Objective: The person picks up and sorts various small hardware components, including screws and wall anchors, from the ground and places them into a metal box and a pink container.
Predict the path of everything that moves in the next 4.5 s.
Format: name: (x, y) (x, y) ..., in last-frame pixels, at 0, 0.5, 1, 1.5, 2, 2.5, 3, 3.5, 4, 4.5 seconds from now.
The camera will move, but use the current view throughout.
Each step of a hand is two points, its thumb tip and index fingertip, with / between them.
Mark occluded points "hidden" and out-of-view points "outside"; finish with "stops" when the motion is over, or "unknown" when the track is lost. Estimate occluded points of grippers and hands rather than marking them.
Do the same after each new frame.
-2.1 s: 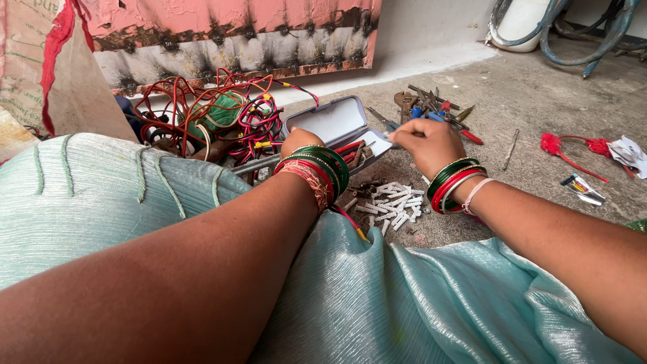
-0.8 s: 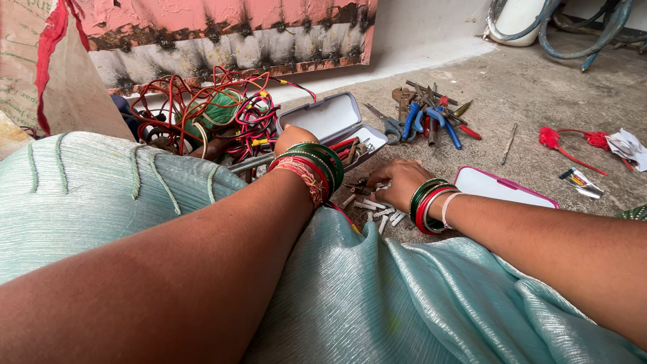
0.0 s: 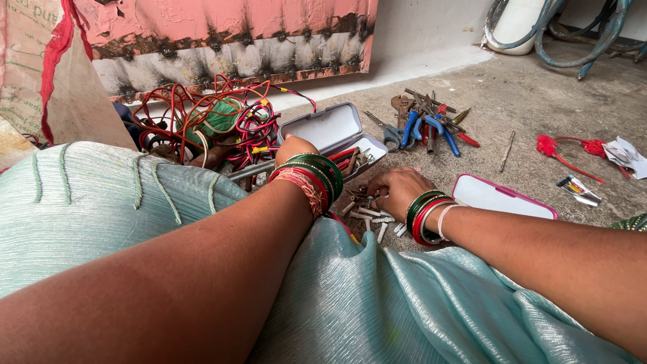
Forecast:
grey hinged box with white lining: (332, 143) (330, 144) (339, 146) (338, 147) (337, 147) (341, 152) (351, 156) (346, 154) (348, 163) (348, 166)
left hand: (281, 138)/(302, 163) (282, 139)/(302, 163) (285, 142)/(304, 167) (291, 148)/(309, 163) (303, 152)/(311, 161) (318, 165)/(313, 166) (316, 167)/(318, 171) (311, 156)/(314, 166) (299, 153)/(313, 168) (299, 151)/(303, 174)
right hand: (373, 205)/(372, 195) (381, 181)/(393, 179) (389, 134)/(389, 136) (416, 227)/(414, 226) (422, 210)/(422, 208) (418, 195)/(427, 197) (396, 157)/(398, 154) (419, 168)/(415, 167) (414, 192)/(415, 196) (419, 178)/(421, 180)

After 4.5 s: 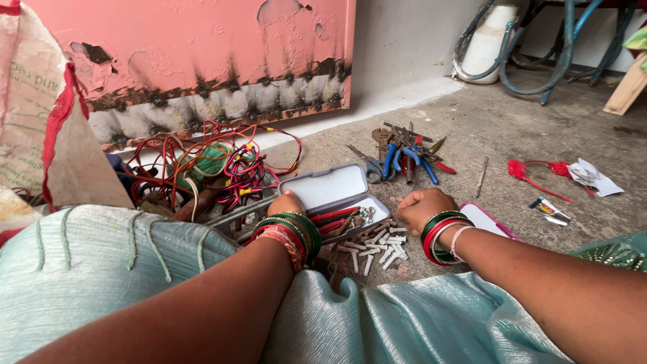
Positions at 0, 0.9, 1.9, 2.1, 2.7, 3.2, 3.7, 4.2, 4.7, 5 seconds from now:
grey hinged box with white lining: (334, 202) (333, 208) (337, 201) (332, 199) (350, 184) (298, 183) (304, 183) (313, 184) (320, 185) (326, 192)
thin metal screw: hidden hidden (369, 169) (356, 178) hidden hidden hidden hidden hidden hidden
left hand: (286, 191)/(291, 212) (287, 195)/(297, 214) (297, 190)/(302, 206) (300, 190)/(302, 209) (305, 187)/(315, 203) (254, 185)/(275, 200) (258, 186)/(280, 203) (267, 185)/(287, 201) (272, 185)/(290, 201) (280, 187)/(295, 203)
right hand: (399, 216)/(401, 217) (398, 184)/(397, 183) (364, 177)/(360, 165) (348, 189)/(341, 176) (338, 221)/(305, 167) (397, 177)/(384, 174) (362, 226)/(358, 201) (372, 230)/(363, 229) (359, 238)/(360, 234) (368, 224)/(373, 221)

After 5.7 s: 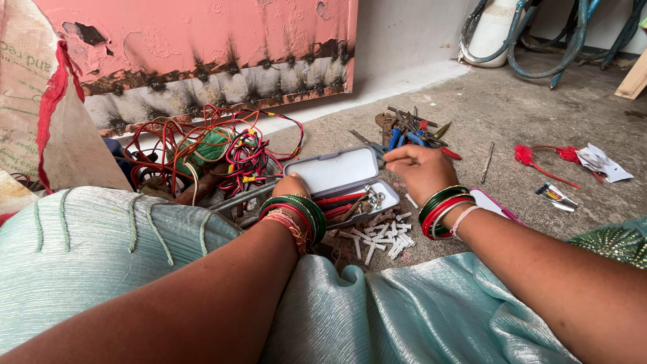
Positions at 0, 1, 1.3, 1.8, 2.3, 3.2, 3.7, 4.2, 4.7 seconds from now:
grey hinged box with white lining: (341, 186) (316, 170) (318, 170) (319, 170) (320, 171) (324, 173) (325, 174) hidden hidden
left hand: (293, 174)/(298, 190) (265, 168)/(288, 181) (267, 167)/(289, 181) (268, 168)/(290, 183) (269, 169)/(293, 184) stops
right hand: (392, 166)/(387, 161) (407, 210)/(395, 210) (403, 217)/(384, 210) (398, 223)/(394, 221) (403, 222)/(399, 220) (389, 198)/(398, 211) (379, 166)/(380, 173) (388, 208)/(369, 204) (384, 218)/(387, 214)

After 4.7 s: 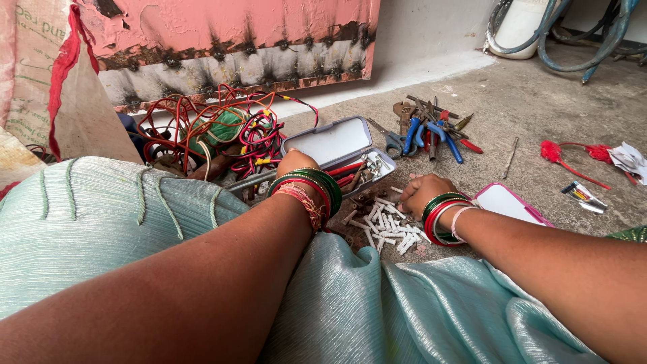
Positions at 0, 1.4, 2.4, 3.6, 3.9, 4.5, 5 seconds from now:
right hand: (400, 207)/(403, 204) (409, 208)/(418, 208) (412, 202)/(412, 204) (412, 167)/(411, 172) (390, 161)/(383, 153) (419, 161)/(416, 159) (403, 223)/(410, 222)

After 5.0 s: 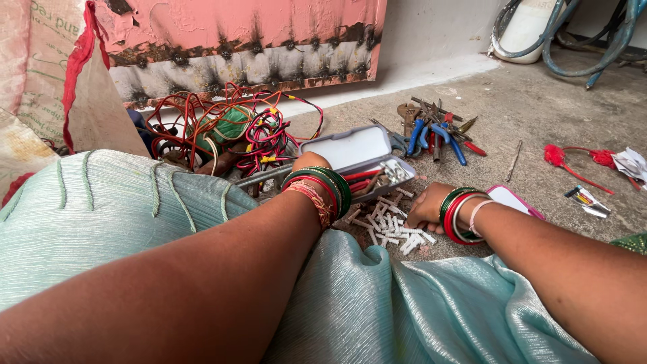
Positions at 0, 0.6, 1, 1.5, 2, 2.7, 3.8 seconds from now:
right hand: (407, 225)/(413, 224) (407, 226)/(410, 224) (407, 227)/(412, 227) (408, 222)/(412, 220) (401, 169)/(401, 165) (422, 188)/(413, 183) (413, 194)/(404, 193)

